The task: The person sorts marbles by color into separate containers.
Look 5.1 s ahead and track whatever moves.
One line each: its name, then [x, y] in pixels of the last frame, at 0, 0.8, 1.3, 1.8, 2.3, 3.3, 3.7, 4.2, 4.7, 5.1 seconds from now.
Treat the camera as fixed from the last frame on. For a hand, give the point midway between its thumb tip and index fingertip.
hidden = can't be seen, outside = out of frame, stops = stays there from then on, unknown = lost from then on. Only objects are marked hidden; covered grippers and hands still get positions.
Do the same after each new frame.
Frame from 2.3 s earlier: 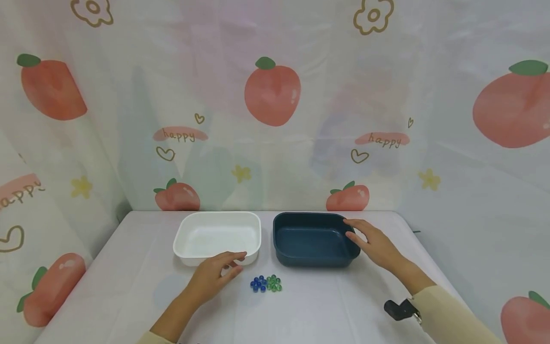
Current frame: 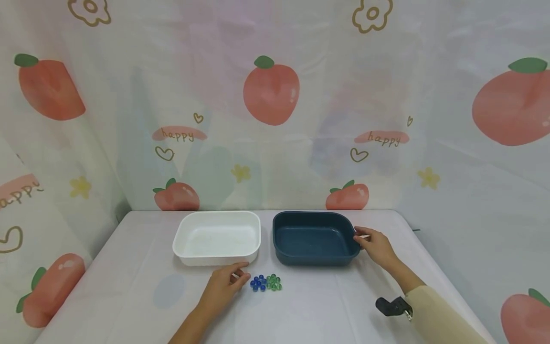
blue glass marble: [252, 284] [252, 284] [252, 284] [252, 284] [253, 283] [254, 281] [253, 281] [252, 277] [250, 275] [254, 273]
left hand: [260, 269] [263, 272] [263, 276] [264, 280] [263, 281] [264, 282] [263, 280] [262, 277] [261, 274] [264, 270]

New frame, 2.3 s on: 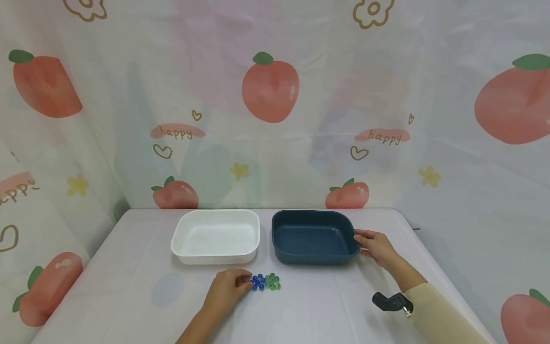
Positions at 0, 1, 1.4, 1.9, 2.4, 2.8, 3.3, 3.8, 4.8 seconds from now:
blue glass marble: [252, 282] [253, 281] [252, 281] [251, 276] [249, 274] [252, 272] [256, 268] [261, 263] [271, 246]
left hand: [262, 280] [263, 281] [262, 279] [261, 277] [260, 273] [263, 269] [266, 266] [271, 261] [281, 245]

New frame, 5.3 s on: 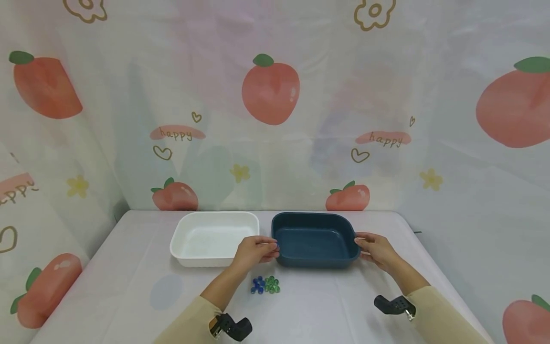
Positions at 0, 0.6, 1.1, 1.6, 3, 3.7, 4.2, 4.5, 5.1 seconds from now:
blue glass marble: [277, 245] [281, 244] [284, 245] [286, 247] hidden hidden [335, 254] stops
left hand: [286, 242] [289, 242] [292, 242] [295, 243] [291, 247] [267, 267] [258, 280] [260, 284] [263, 286]

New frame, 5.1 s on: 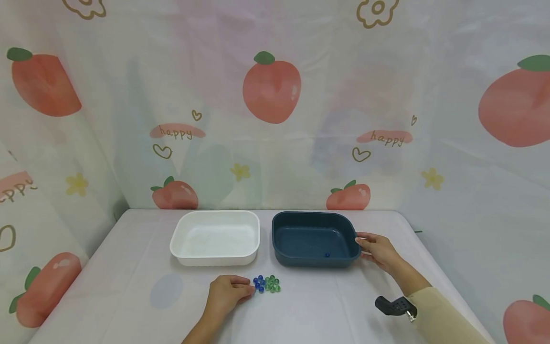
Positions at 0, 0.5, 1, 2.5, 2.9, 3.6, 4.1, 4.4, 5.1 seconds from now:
blue glass marble: [253, 289] [254, 287] [253, 287] [252, 283] [251, 282] [262, 274] [275, 266] [277, 259] [282, 249]
left hand: [263, 286] [265, 289] [264, 290] [261, 283] [261, 282] [272, 273] [283, 264] [286, 258] [293, 248]

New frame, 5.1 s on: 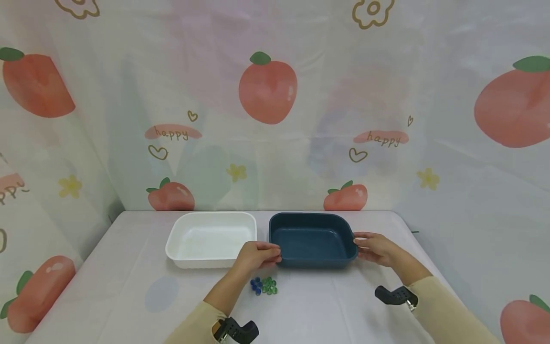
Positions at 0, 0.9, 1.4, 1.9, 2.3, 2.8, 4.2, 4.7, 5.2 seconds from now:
left hand: [289, 249] [288, 245] [288, 246] [278, 255] [269, 266] [258, 274] [263, 279] [262, 277] [260, 274]

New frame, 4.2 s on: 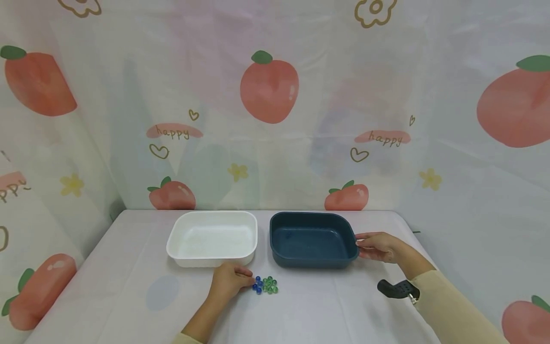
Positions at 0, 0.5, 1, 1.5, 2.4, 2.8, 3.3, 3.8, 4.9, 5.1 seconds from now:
blue glass marble: [253, 280] [253, 278] [252, 277] [257, 274] [274, 261] [277, 250] [281, 247] [283, 248] hidden hidden
left hand: [264, 279] [262, 276] [261, 274] [266, 272] [283, 259] [286, 248] [290, 245] [291, 245] [288, 252] [284, 258]

